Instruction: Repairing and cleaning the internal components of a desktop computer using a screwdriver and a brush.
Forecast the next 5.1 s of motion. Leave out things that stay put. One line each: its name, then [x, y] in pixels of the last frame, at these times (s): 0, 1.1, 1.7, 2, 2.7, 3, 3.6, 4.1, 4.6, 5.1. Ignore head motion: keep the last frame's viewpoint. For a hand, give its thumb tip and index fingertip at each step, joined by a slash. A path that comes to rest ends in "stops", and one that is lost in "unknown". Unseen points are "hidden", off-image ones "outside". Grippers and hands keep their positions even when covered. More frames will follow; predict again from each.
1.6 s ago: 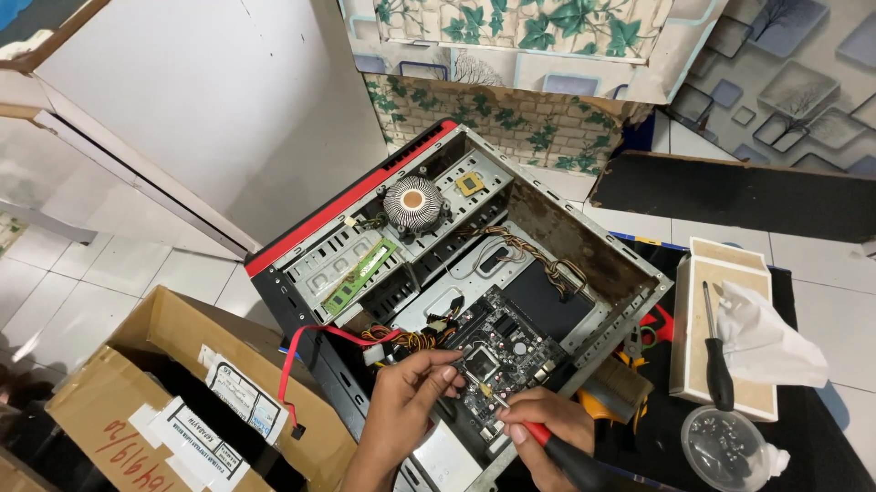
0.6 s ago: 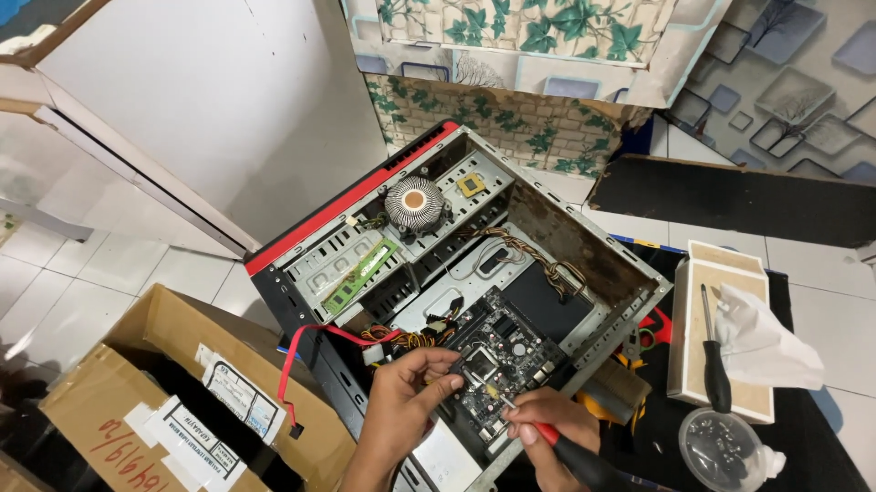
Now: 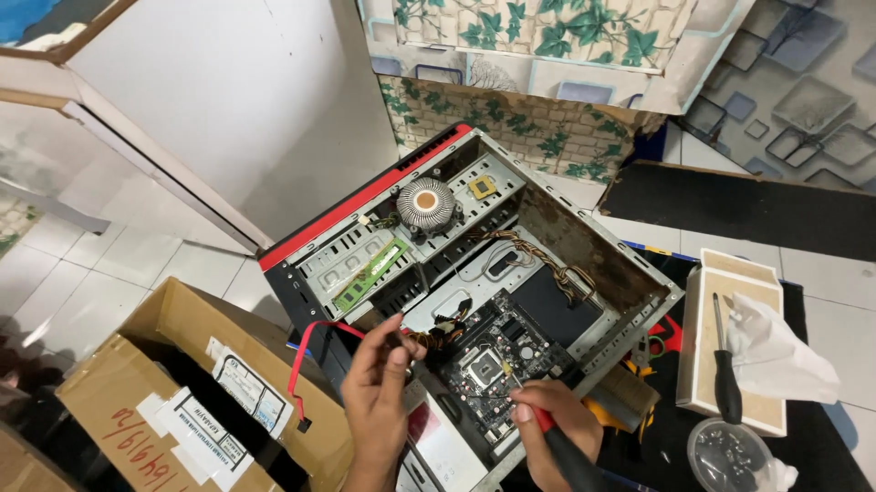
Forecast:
red and black handled screwdriver: [547, 425] [571, 418] [569, 420] [567, 419] [569, 418] [569, 417] [568, 419] [565, 417] [565, 413] [570, 409]
bundle of multicolored power cables: [435, 338] [435, 338] [435, 338] [435, 338] [435, 338] [447, 327] [442, 335] [439, 308] [424, 275] [421, 278]
thin yellow and black cable: [407, 350] [347, 389] [340, 388] [354, 379] hidden hidden hidden hidden hidden hidden
left hand: [405, 353]/[399, 319] [335, 409]/[326, 425] [322, 413]/[322, 391] [333, 404]/[334, 391] [421, 358]/[425, 338] [430, 341]/[454, 301] [407, 353]/[417, 337] [394, 332]/[425, 318] [413, 300]/[419, 292] [417, 302]/[406, 300]
right hand: [521, 402]/[512, 397] [545, 393]/[538, 390] [544, 394]/[539, 383] stops

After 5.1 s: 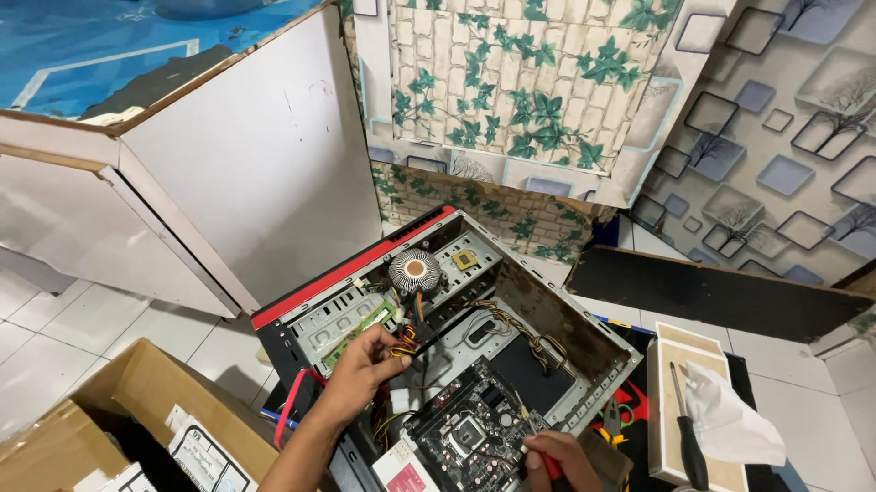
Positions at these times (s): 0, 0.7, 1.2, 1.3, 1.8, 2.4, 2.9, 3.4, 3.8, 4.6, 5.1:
red and black handled screwdriver: [550, 466] [540, 476] [542, 482] [544, 482] [542, 483] [542, 487] [542, 485] [541, 484] [542, 485] outside [629, 491]
bundle of multicolored power cables: [407, 340] [406, 342] [402, 349] [398, 349] [383, 354] [376, 341] [381, 350] [398, 354] [403, 354] [400, 364] [361, 333]
left hand: [406, 359]/[396, 357] [405, 356]/[404, 351] [397, 356]/[400, 349] [391, 357]/[394, 345] [399, 364]/[384, 337] [371, 345]/[384, 331] [367, 372]/[381, 313] [380, 388]/[391, 310] [384, 390]/[393, 308] [395, 381]/[410, 321] [371, 330]/[362, 299]
right hand: [528, 456]/[523, 438] [519, 454]/[516, 446] [519, 463]/[515, 450] [519, 460]/[516, 449] [519, 463]/[515, 453] [521, 468]/[517, 454] [521, 469]/[516, 452] [519, 467]/[516, 454] [519, 465]/[516, 453] [556, 479]/[549, 468] [614, 472]/[614, 470]

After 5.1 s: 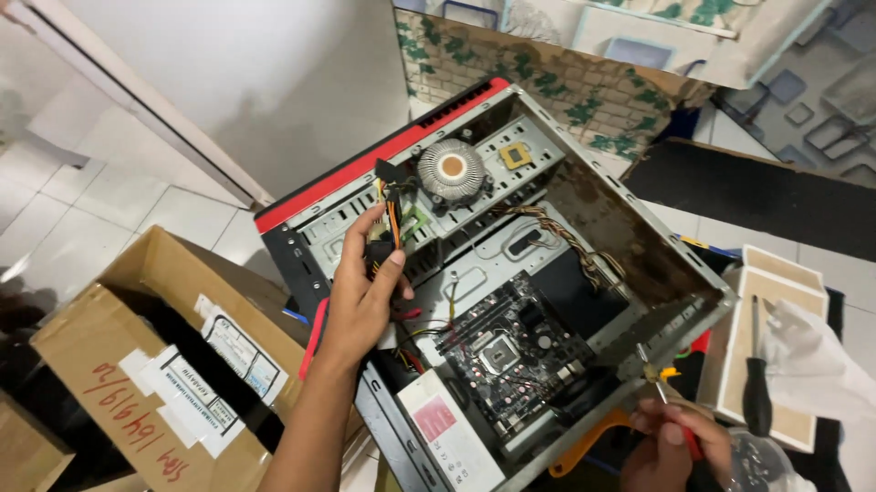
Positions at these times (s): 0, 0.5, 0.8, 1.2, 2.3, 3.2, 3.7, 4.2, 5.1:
red and black handled screwdriver: [688, 441] [715, 462] [721, 476] [734, 490] outside [649, 490] [657, 484] [655, 478] [674, 485]
bundle of multicolored power cables: [386, 246] [444, 282] [453, 296] [453, 297] [430, 295] [426, 314] stops
left hand: [398, 251]/[386, 208] [452, 304]/[462, 253] [456, 324]/[473, 273] [438, 328]/[466, 280] [514, 338]/[525, 305] [667, 391]/[628, 352] [637, 370]/[603, 345] [634, 373]/[612, 379] [622, 385]/[632, 385]
right hand: [675, 421]/[672, 415] [699, 438]/[717, 438] [713, 452]/[713, 449] [725, 467]/[727, 464] outside/[681, 484] outside/[644, 462] outside/[653, 462] outside/[654, 460] outside/[671, 469]

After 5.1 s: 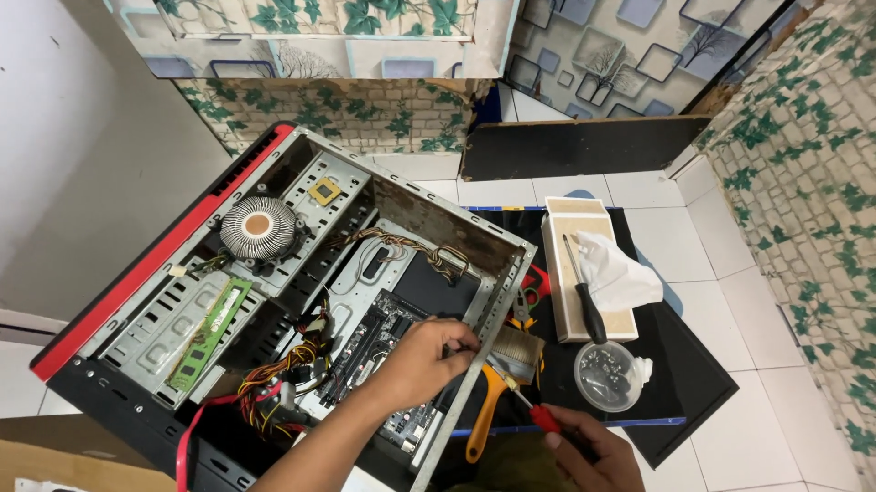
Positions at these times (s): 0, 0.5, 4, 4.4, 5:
red and black handled screwdriver: [547, 421] [546, 422] hidden [569, 380] [569, 380]
black handled screwdriver: [583, 291] [583, 291] [583, 291] [587, 305] [564, 417]
right hand: [549, 434]/[544, 409] [551, 434]/[542, 409] [581, 324]/[616, 297] [578, 313]/[600, 290] [583, 430]/[578, 418]

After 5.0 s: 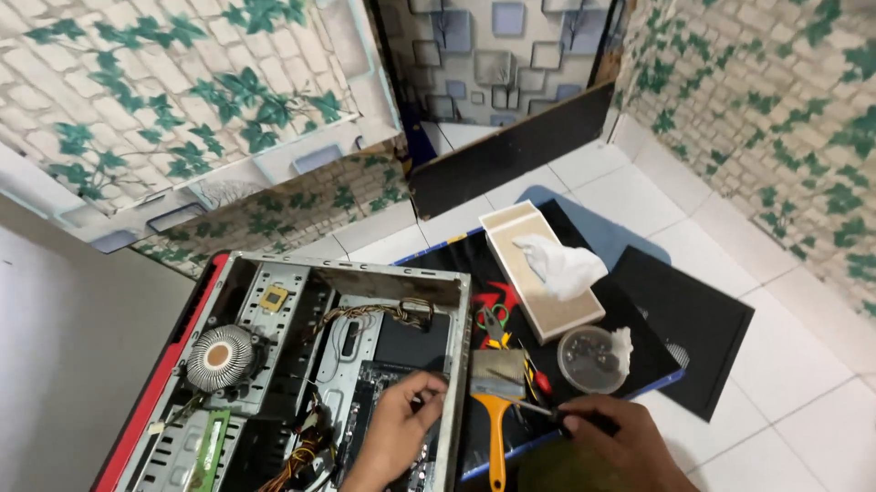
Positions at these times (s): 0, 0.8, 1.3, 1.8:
right hand: [569, 421]/[563, 411] [553, 422]/[544, 425] [549, 427]/[540, 400] [553, 418]/[541, 393]

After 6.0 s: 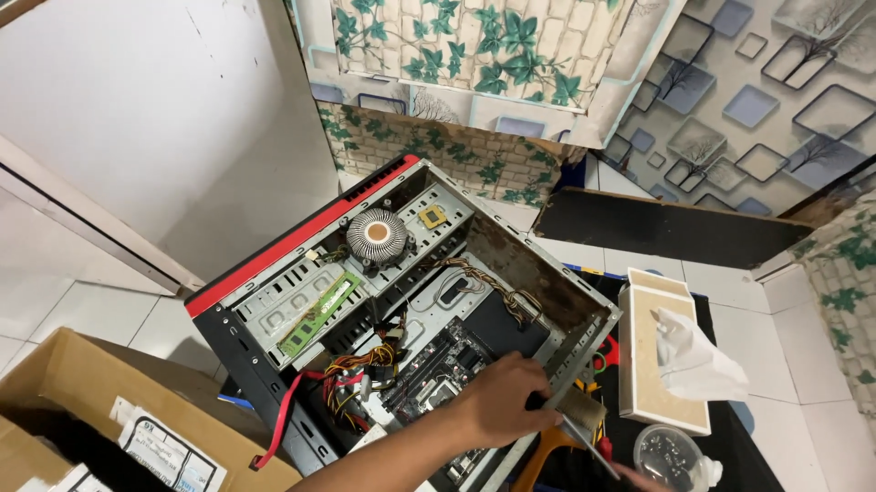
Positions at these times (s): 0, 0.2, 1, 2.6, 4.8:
black handled screwdriver: hidden [616, 461] [618, 481] stops
left hand: [562, 418]/[549, 404] [565, 418]/[549, 411] [529, 407]/[553, 403] [555, 420]/[552, 408] [556, 415]/[550, 407]

